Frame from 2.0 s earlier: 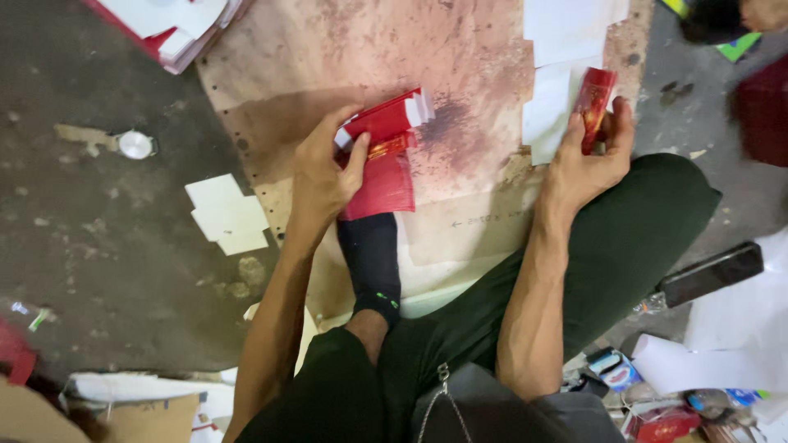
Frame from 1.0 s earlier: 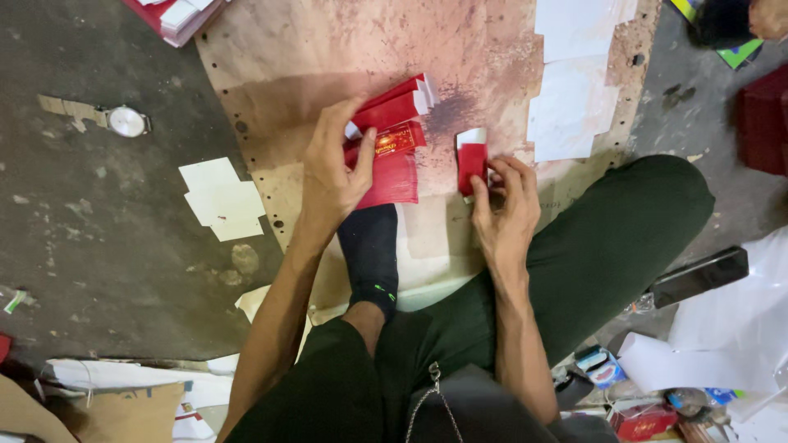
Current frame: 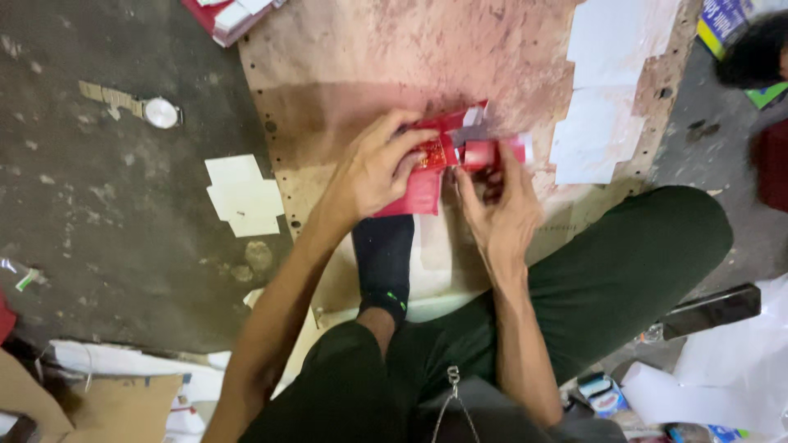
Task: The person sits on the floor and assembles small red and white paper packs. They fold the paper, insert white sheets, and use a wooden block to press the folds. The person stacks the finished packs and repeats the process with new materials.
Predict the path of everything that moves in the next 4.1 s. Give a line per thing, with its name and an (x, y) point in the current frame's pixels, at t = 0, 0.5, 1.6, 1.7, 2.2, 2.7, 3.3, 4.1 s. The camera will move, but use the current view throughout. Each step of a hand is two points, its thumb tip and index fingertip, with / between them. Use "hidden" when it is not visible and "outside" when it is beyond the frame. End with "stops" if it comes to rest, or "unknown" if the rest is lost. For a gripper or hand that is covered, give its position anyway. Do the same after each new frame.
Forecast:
stack of red paper packs: (419, 170) (418, 171) (406, 181) (404, 181) (402, 180) (416, 169) (408, 174) (408, 168)
single red and white paper pack: (490, 153) (509, 130) (473, 122) (467, 124) (464, 130) (557, 113) hidden hidden
left hand: (418, 152)/(432, 123) (437, 156)/(454, 126) (447, 138)/(442, 126) (447, 133)/(441, 121) (443, 140)/(441, 133) (418, 123)/(438, 75) (422, 162)/(398, 106) (417, 180)/(381, 122)
right hand: (464, 170)/(508, 139) (484, 158)/(511, 147) (468, 141)/(489, 122) (465, 151)/(485, 121) (477, 140)/(492, 113) (555, 118)/(613, 89) (475, 153)/(499, 101) (441, 180)/(493, 131)

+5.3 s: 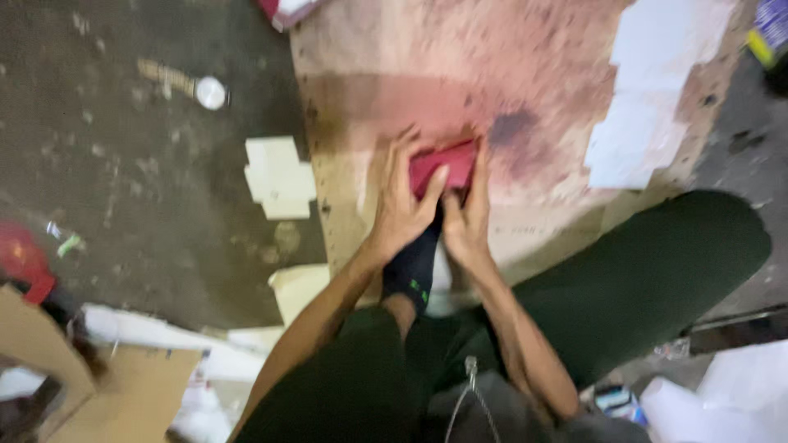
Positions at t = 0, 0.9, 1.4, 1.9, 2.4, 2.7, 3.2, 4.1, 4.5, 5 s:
stack of red paper packs: (443, 167) (434, 183) (436, 173) (459, 171) (441, 183) (444, 190) (442, 187) (483, 94) (533, 38) (561, 35)
left hand: (431, 157)/(424, 137) (433, 187)/(431, 164) (422, 191)/(427, 156) (432, 183)/(435, 158) (437, 181)/(442, 160) (440, 178)/(447, 162) (439, 173)/(446, 161) (417, 129)/(445, 94) (491, 64)/(508, 30) (568, 27)/(561, 21)
right hand: (456, 181)/(483, 125) (448, 189)/(459, 152) (453, 203)/(502, 137) (457, 166)/(463, 150) (455, 172)/(466, 143) (458, 170)/(466, 141) (466, 170)/(465, 140) (527, 79)/(580, 18) (558, 70)/(609, 15) (529, 73)/(614, 11)

